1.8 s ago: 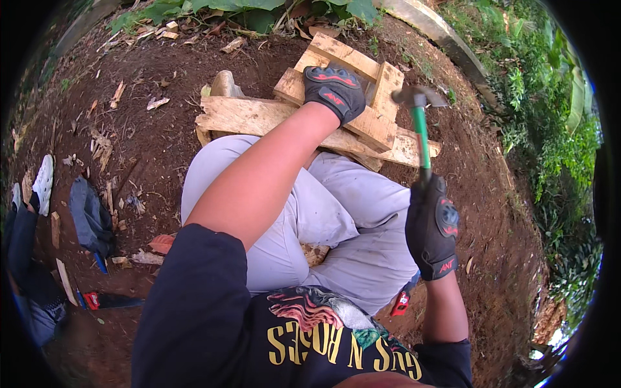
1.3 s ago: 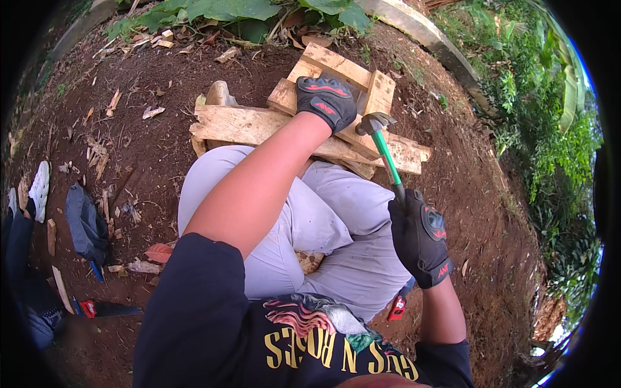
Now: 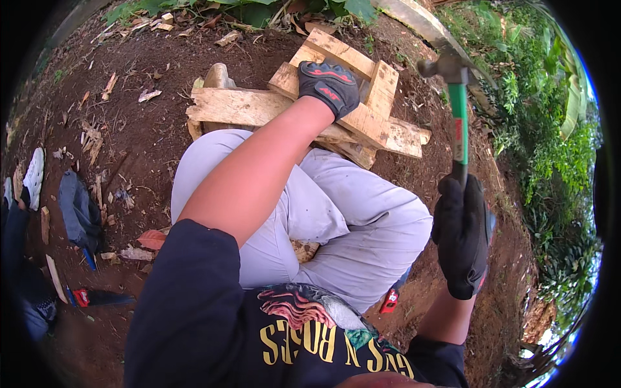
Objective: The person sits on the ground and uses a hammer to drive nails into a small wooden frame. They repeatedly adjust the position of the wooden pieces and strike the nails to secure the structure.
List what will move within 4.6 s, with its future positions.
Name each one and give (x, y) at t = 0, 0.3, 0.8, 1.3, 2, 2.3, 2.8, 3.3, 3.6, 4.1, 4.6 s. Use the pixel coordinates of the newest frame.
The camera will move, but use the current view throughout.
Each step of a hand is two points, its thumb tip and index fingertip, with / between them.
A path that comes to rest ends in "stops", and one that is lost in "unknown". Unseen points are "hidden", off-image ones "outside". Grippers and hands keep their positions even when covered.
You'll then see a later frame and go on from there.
green-handled claw hammer: (458, 131) (404, 152) (394, 151) (407, 262) (370, 265) (370, 265) (370, 265) (370, 265) (370, 265) (370, 265) hidden
left hand: (345, 84)/(337, 82) (348, 89)/(340, 86) (345, 87)/(332, 86) (345, 86)/(321, 77) (306, 94)/(293, 74) (283, 110)/(267, 100) (285, 104)/(263, 91) (287, 102)/(264, 91) (280, 101)/(259, 93) (288, 104)/(266, 98) (416, 183)/(420, 161)
right hand: (455, 185)/(448, 193) (416, 189)/(418, 191) (399, 200)/(402, 203) (393, 273)/(389, 277) (397, 251)/(397, 251) (407, 219)/(404, 218) (405, 212)/(414, 201) (407, 212)/(413, 204) (411, 216)/(417, 212) (420, 213)/(421, 209) (440, 181)/(443, 169)

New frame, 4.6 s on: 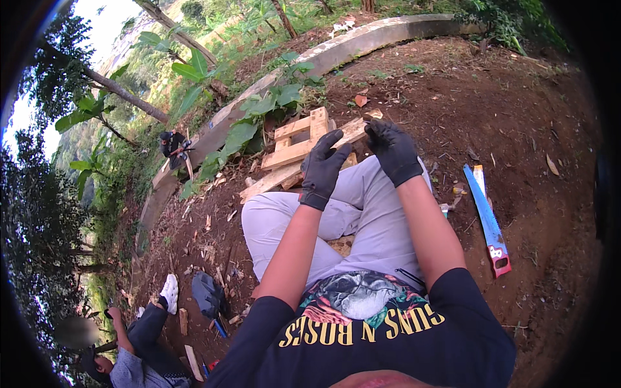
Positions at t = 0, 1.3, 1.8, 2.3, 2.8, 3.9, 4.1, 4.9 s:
green-handled claw hammer: hidden hidden hidden hidden hidden (342, 125) (337, 127) (327, 114)
left hand: (340, 147)/(336, 135) (318, 135)/(316, 136) (321, 135)/(319, 137) (321, 137)/(319, 137) (320, 138)/(320, 137) (326, 136)/(325, 134) stops
right hand: (378, 127)/(373, 119) (447, 250)/(456, 244) (445, 266)/(452, 261) (445, 266)/(452, 261) (456, 252)/(462, 247) (359, 144)/(361, 142) (353, 139)/(355, 135) (345, 125)/(346, 127)

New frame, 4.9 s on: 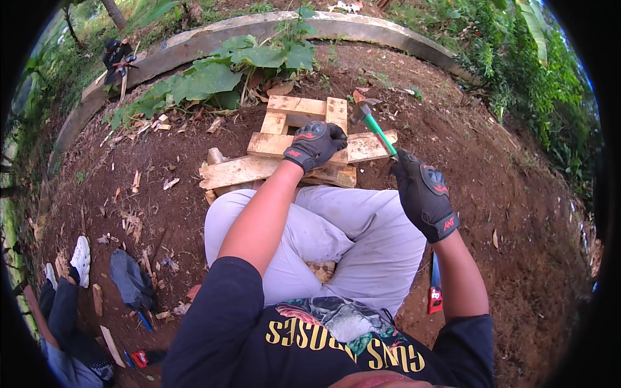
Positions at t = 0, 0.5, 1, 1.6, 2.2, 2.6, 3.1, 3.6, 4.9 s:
green-handled claw hammer: (379, 133) (373, 143) (397, 119) (374, 153) (423, 111) (424, 100) (446, 110) (368, 155) (374, 152)
left hand: (345, 144)/(340, 139) (345, 146)/(342, 141) (345, 146)/(341, 143) (327, 128)/(316, 135) (317, 137)/(312, 142) (318, 135)/(312, 142) (320, 135)/(315, 140) (321, 136)/(317, 142) (316, 129)/(313, 133)
right hand: (404, 165)/(397, 163) (391, 178)/(388, 166) (406, 169)/(406, 145) (398, 185)/(396, 162) (421, 164)/(424, 141) (422, 159)/(426, 135) (418, 164)/(429, 138) (391, 196)/(391, 178) (386, 192)/(395, 192)

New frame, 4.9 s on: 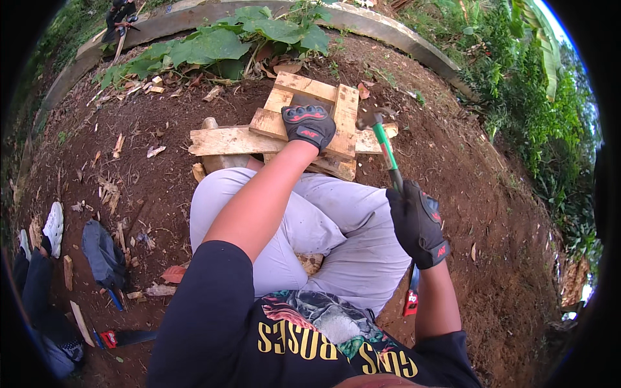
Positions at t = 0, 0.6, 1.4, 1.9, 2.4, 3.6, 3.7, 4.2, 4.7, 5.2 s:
green-handled claw hammer: (386, 149) (490, 141) (466, 129) (449, 146) (372, 163) (448, 121) (375, 150) (427, 234) (383, 278) hidden
left hand: (324, 114)/(319, 117) (321, 118)/(317, 120) (319, 118)/(314, 122) (323, 118)/(318, 121) (322, 119)/(317, 122) (315, 116)/(311, 120) (319, 118)/(315, 122) (329, 103)/(309, 107) (268, 147)/(262, 145) (234, 168)/(224, 172)
right hand: (393, 193)/(400, 194) (436, 175)/(428, 180) (437, 174)/(430, 182) (419, 176)/(418, 182) (383, 197)/(391, 201) (423, 168)/(424, 175) (385, 195)/(391, 194) (422, 256)/(422, 259) (400, 260)/(401, 263) (404, 200)/(413, 199)

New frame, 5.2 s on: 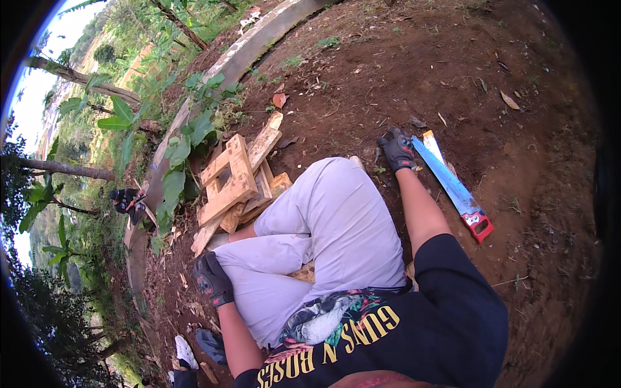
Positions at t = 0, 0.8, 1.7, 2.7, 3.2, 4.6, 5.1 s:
green-handled claw hammer: hidden hidden (384, 263) hidden hidden (432, 199) (434, 194)
small square wooden frame: (227, 178) (227, 178) (227, 178) (241, 173) (236, 174) (228, 179) (228, 179)
long rough wooden plank: (241, 180) (241, 180) (241, 180) (247, 187) (254, 191) (263, 191) (263, 191)
left hand: (209, 256)/(213, 259) (214, 243)/(215, 245) (248, 241)/(250, 239) (240, 162)/(239, 166) (242, 167)/(238, 170) (239, 177)/(239, 175) (240, 178)/(239, 175)
right hand: (381, 140)/(391, 128) (406, 118)/(410, 126) (252, 237)/(255, 244) (285, 154)/(259, 135) (287, 163)/(267, 144) (423, 211)/(431, 198) (427, 202)/(430, 197)

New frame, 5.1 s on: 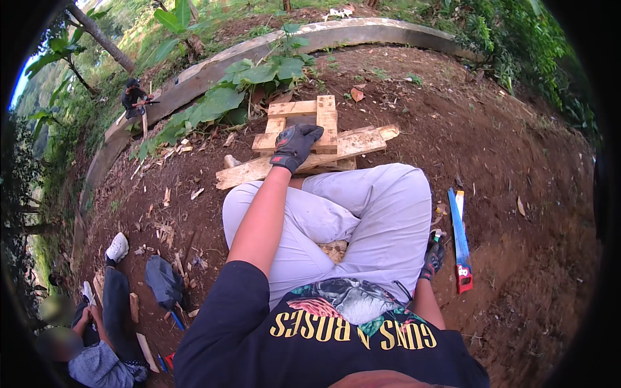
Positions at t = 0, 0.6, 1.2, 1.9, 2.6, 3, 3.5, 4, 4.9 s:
green-handled claw hammer: (435, 242) (435, 243) (433, 244) (436, 247) (486, 192) (372, 120) (339, 135) (343, 110) (357, 99)
left hand: (323, 131)/(315, 129) (319, 132)/(314, 129) (314, 132)/(308, 130) (318, 134)/(315, 131) (324, 137)/(321, 134) (327, 136)/(323, 136) (329, 136)/(326, 135) (327, 137)/(323, 136) (311, 122)/(307, 128)
right hand: (430, 244)/(433, 242) (432, 243)/(434, 242) (426, 247)/(430, 243) (429, 254)/(438, 253) (471, 210)/(468, 211) (381, 157)/(379, 156) (359, 153)/(363, 152) (362, 138)/(364, 136) (363, 147)/(362, 138)

